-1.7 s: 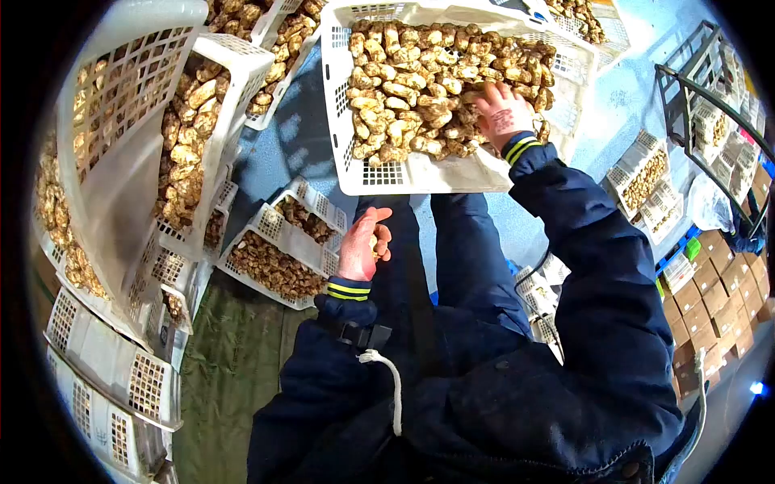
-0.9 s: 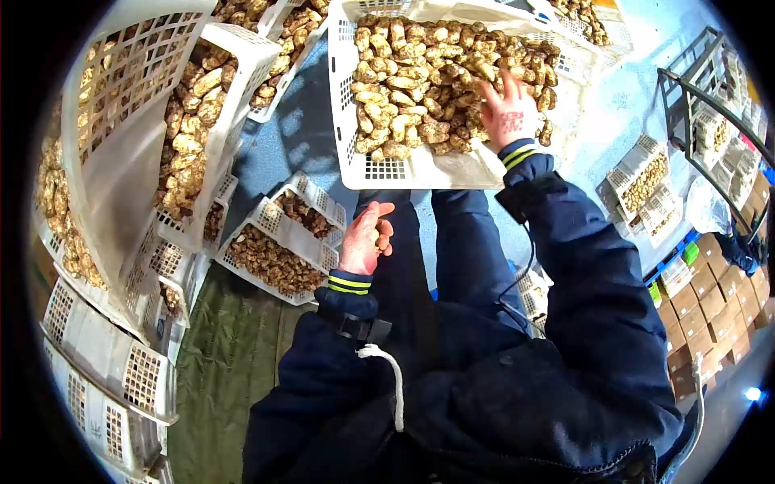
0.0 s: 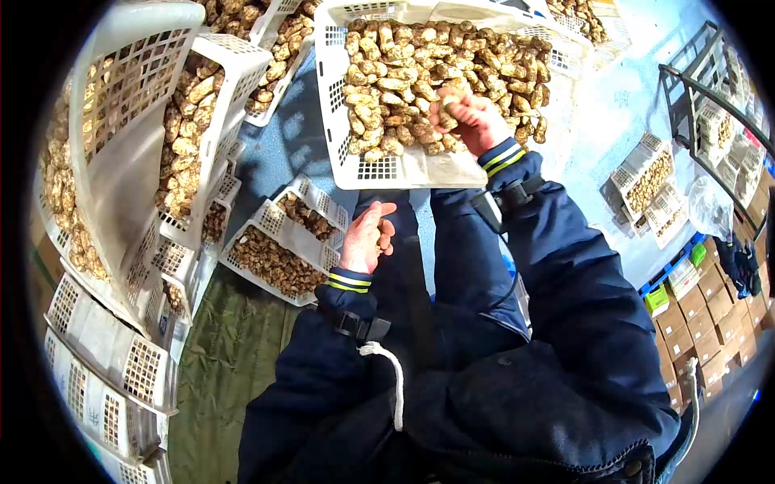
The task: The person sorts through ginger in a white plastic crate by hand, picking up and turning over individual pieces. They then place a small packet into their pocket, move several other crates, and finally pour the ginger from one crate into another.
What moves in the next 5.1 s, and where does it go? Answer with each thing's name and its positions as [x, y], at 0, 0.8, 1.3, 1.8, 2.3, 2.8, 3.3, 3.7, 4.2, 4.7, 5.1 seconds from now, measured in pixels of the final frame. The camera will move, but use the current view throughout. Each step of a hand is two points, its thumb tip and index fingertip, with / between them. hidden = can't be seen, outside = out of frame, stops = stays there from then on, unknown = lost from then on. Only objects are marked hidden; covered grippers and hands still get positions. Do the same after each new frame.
small pale ginger piece: [378, 238] [403, 227] [420, 220] [489, 208] [427, 228] [370, 246] [354, 244] [355, 243] [356, 243] [357, 242] [339, 244]
knobby brown ginger piece: hidden [393, 139] [563, 116] [613, 102] hidden hidden hidden hidden hidden hidden hidden
elongated pale ginger piece: hidden hidden hidden hidden hidden [387, 145] [399, 135] [413, 170] hidden hidden hidden
left hand: [375, 200]/[393, 206] [378, 199]/[395, 206] [425, 183]/[434, 192] [496, 177]/[500, 189] [454, 189]/[466, 200] [366, 212]/[385, 216] [350, 209]/[369, 213] [389, 174]/[416, 184] [419, 202]/[430, 206] [353, 207]/[372, 210] [331, 211]/[351, 213]
right hand: [456, 98]/[440, 91] [403, 140]/[406, 136] [578, 101]/[565, 103] [629, 100]/[614, 81] [633, 72]/[623, 62] [397, 139]/[395, 132] [404, 134]/[408, 125] [437, 164]/[417, 142] [537, 81]/[541, 66] [457, 138]/[458, 138] [438, 131]/[440, 128]

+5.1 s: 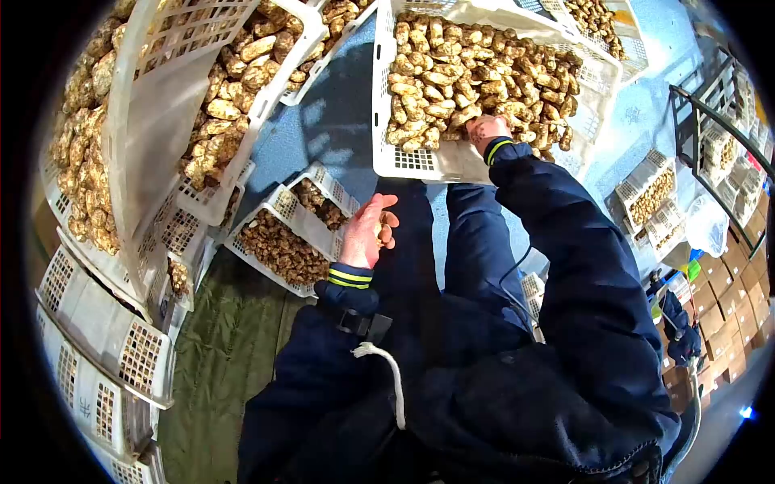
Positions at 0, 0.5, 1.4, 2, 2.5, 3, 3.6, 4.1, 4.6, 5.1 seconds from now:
small pale ginger piece: [379, 227] [402, 225] [460, 219] hidden hidden hidden hidden hidden [180, 333] [394, 286]
plump tan ginger piece: [467, 127] [458, 148] [509, 167] [474, 161] [184, 297] [147, 331] [241, 478] [122, 385] hidden hidden
left hand: [376, 193]/[392, 198] [406, 164]/[416, 152] [474, 170]/[485, 173] [464, 167]/[474, 176] [180, 308]/[192, 286] [157, 351]/[171, 337] outside/[291, 437] [137, 417]/[136, 368] [147, 306]/[155, 285] [400, 247]/[418, 249]
right hand: [474, 128]/[475, 125] [473, 151]/[456, 161] [513, 176]/[501, 142] [499, 164]/[473, 131] [393, 174]/[380, 165] [194, 351]/[170, 273] outside/[244, 449] [198, 473]/[125, 380] [375, 199]/[355, 183] [421, 106]/[414, 78]

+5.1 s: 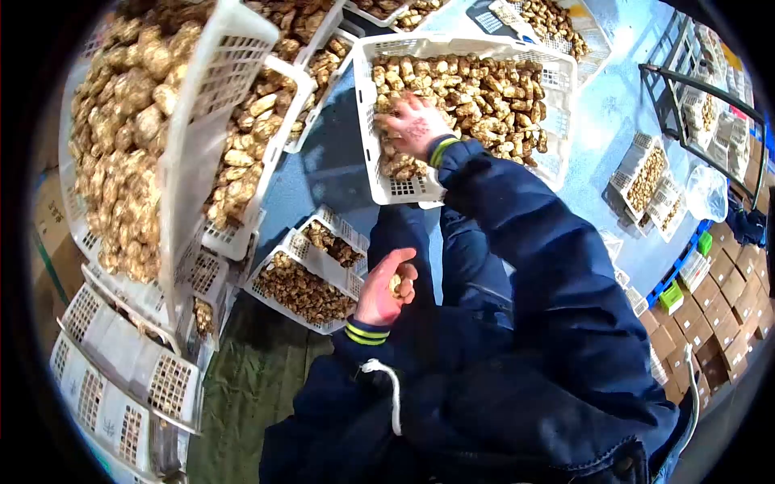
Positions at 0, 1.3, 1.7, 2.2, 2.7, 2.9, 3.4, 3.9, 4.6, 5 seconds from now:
small pale ginger piece: [395, 286] [401, 270] [397, 268] [416, 263] [434, 255] [438, 255] [433, 258] [365, 281] hidden hidden
rounded tan ginger piece: hidden hidden [421, 111] [449, 104] [485, 102] [482, 97] [470, 119] hidden hidden hidden
left hand: [394, 252]/[410, 253] [395, 240]/[414, 240] [388, 240]/[406, 240] [408, 232]/[425, 234] [428, 222]/[445, 227] [432, 222]/[448, 226] [429, 222]/[443, 222] [343, 247]/[356, 237] [174, 363]/[171, 347] [311, 255]/[325, 233]
right hand: [395, 138]/[385, 116] [399, 108]/[401, 97] [418, 98]/[410, 91] [458, 95]/[442, 75] [493, 102]/[475, 78] [493, 105]/[474, 81] [477, 127]/[456, 103] [417, 110]/[413, 99] [415, 91]/[420, 74] [432, 88]/[411, 71]

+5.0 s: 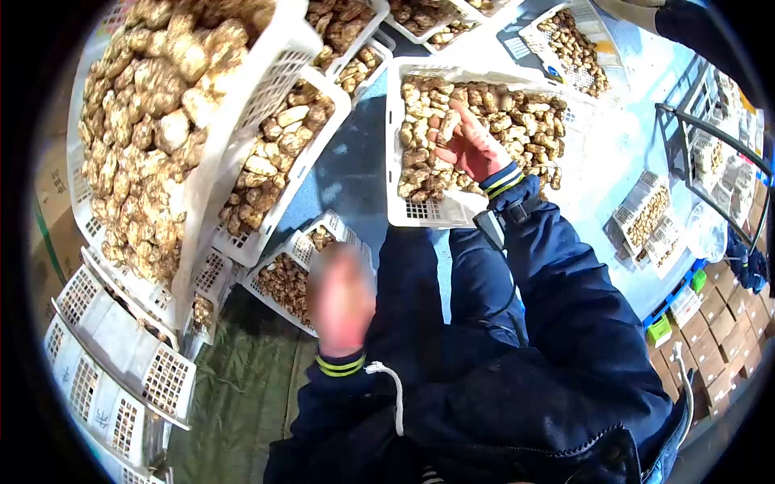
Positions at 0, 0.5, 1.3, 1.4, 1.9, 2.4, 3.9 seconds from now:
small pale ginger piece: hidden [427, 292] [387, 290] [391, 289] [424, 288] [427, 289] [384, 298]
pale oblong ginger piece: hidden hidden [428, 88] [434, 97] [485, 127] [460, 111] hidden
left hand: [335, 279]/[349, 257] [420, 259]/[435, 250] [379, 261]/[396, 255] [382, 260]/[400, 253] [420, 260]/[434, 254] [422, 260]/[436, 255] [377, 272]/[394, 263]
right hand: [470, 125]/[450, 101] [596, 105]/[587, 92] [434, 88]/[432, 77] [449, 92]/[441, 84] [495, 130]/[479, 103] [467, 114]/[468, 97] [454, 175]/[449, 166]

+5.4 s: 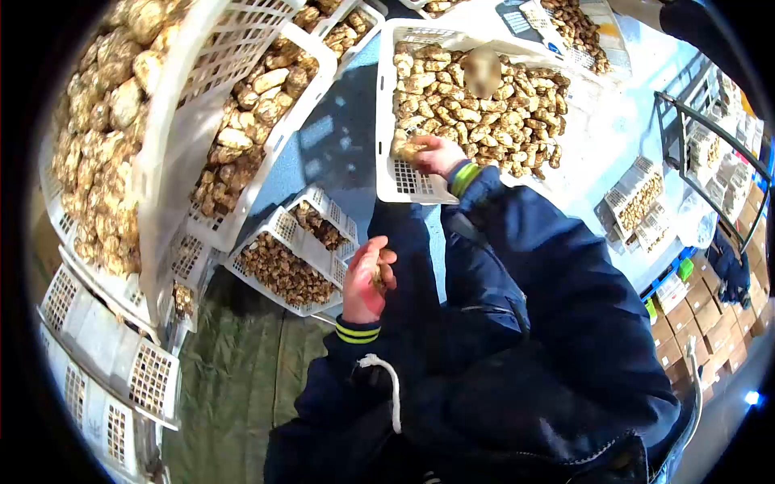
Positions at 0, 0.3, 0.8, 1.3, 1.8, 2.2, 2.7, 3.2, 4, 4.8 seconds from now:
small pale ginger piece: [378, 277] [401, 275] [445, 269] [496, 262] [484, 269] [464, 272] [432, 280] [405, 275] hidden hidden
brown-tipped ginger piece: [407, 150] [431, 179] [488, 204] [512, 219] [492, 223] [466, 229] [431, 226] [403, 230] [405, 211] hidden
left hand: [368, 246]/[381, 237] [411, 221]/[417, 209] [486, 220]/[491, 212] [496, 226]/[512, 223] [492, 229]/[498, 240] [474, 235]/[481, 242] [438, 234]/[444, 226] [406, 238]/[417, 232] [410, 226]/[413, 210] [446, 204]/[438, 181]
right hand: [416, 155]/[410, 141] [447, 200]/[442, 173] [522, 236]/[515, 217] [548, 203]/[511, 185] [517, 206]/[494, 188] [510, 192]/[493, 174] [527, 108]/[524, 97] [417, 135]/[413, 126] [397, 151]/[399, 139] [540, 153]/[512, 115]

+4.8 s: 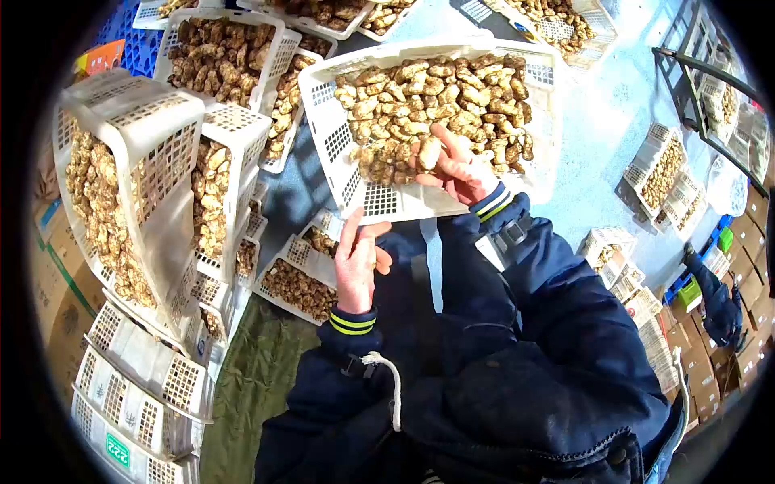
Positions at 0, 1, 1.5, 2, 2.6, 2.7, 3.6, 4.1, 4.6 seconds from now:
small pale ginger piece: hidden hidden hidden hidden hidden [357, 282] [365, 282] [338, 288] [334, 291]
left hand: [368, 229]/[366, 208] [375, 258]/[389, 250] [343, 265]/[362, 260] [346, 261]/[362, 256] [339, 244]/[354, 235] [341, 244]/[358, 238] [355, 252]/[375, 250] [329, 261]/[347, 258] [327, 264]/[344, 261]
right hand: [449, 159]/[428, 124] [373, 154]/[368, 146] [359, 163]/[364, 157] [363, 168]/[367, 163] [361, 239]/[343, 212] [359, 247]/[341, 207] [420, 104]/[421, 103] [395, 129]/[397, 115] [384, 160]/[385, 155]

